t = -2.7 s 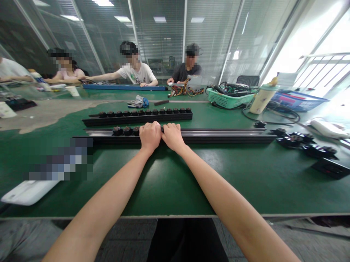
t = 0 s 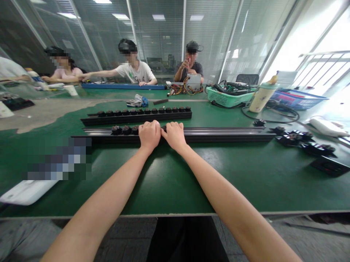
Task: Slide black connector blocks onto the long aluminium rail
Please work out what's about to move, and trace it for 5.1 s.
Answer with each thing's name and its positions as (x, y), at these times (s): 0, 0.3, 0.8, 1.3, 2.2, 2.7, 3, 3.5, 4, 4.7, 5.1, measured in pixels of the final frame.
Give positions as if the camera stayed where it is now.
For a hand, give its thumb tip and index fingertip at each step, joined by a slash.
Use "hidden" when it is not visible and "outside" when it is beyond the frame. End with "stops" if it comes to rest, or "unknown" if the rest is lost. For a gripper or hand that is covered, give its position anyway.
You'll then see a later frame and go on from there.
black connector block: (166, 129) (166, 129) (166, 129) (167, 129) (169, 129) (170, 129) (170, 129) (171, 129) (172, 129) stops

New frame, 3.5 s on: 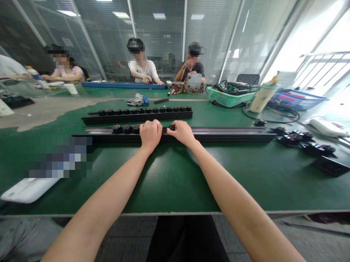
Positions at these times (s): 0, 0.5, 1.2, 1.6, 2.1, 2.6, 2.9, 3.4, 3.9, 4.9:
black connector block: (172, 128) (173, 128) (174, 129) (175, 128) (177, 128) (177, 128) (177, 128) (177, 128) (179, 128) (183, 128)
right hand: (168, 129)/(172, 130) (169, 129)/(172, 130) (169, 130)/(174, 130) (170, 130)/(174, 130) (172, 129)/(176, 130) (173, 129)/(177, 128) (173, 129)/(176, 127) (173, 129)/(176, 129) (175, 129)/(178, 128) (179, 129)/(181, 129)

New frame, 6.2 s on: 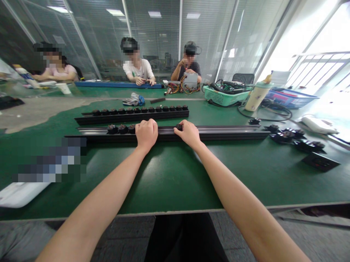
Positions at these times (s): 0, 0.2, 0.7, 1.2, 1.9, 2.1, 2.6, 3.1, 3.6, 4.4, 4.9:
right hand: (175, 128)/(179, 127) (175, 129)/(179, 126) (176, 128)/(179, 127) (177, 128)/(180, 127) (177, 129)/(181, 127) (177, 129)/(182, 126) (177, 129)/(184, 128) (179, 128)/(185, 128) stops

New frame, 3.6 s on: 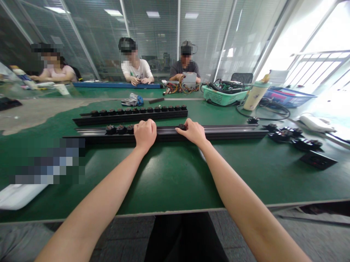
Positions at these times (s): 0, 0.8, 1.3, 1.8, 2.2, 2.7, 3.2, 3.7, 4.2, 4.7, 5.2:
black connector block: (183, 127) (184, 127) (184, 127) (186, 127) (187, 126) (188, 126) (191, 126) (195, 126) (197, 126) stops
right hand: (177, 129)/(185, 128) (179, 128)/(186, 127) (180, 129)/(187, 127) (181, 129)/(188, 126) (182, 129)/(188, 126) (183, 127)/(189, 125) (185, 126)/(192, 124) (188, 125)/(194, 125) (190, 124)/(197, 125) (191, 125)/(198, 125) (193, 125)/(200, 125)

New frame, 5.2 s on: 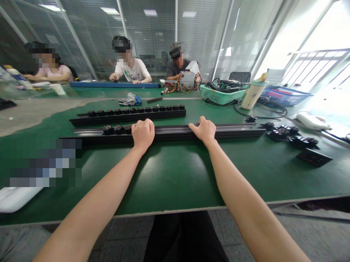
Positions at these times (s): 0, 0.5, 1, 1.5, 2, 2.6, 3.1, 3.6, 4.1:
right hand: (192, 124)/(198, 124) (192, 126)/(199, 126) (193, 127)/(200, 129) (195, 128)/(199, 127) (195, 127)/(201, 129) (197, 127)/(201, 130) (198, 127)/(203, 130) (199, 127)/(204, 130) (199, 127)/(202, 127)

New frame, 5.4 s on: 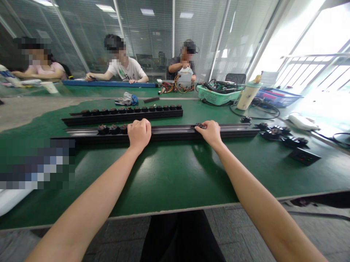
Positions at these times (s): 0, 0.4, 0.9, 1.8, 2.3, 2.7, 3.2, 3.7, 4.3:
black connector block: (201, 126) (202, 126) (202, 126) (204, 126) (205, 125) (206, 125) (207, 125) stops
right hand: (197, 127)/(200, 127) (198, 127)/(200, 127) (198, 127)/(201, 126) (198, 128)/(203, 127) (201, 127)/(204, 127) (201, 128)/(205, 127) (202, 128)/(206, 127) (203, 128)/(206, 127) (203, 127)/(209, 127)

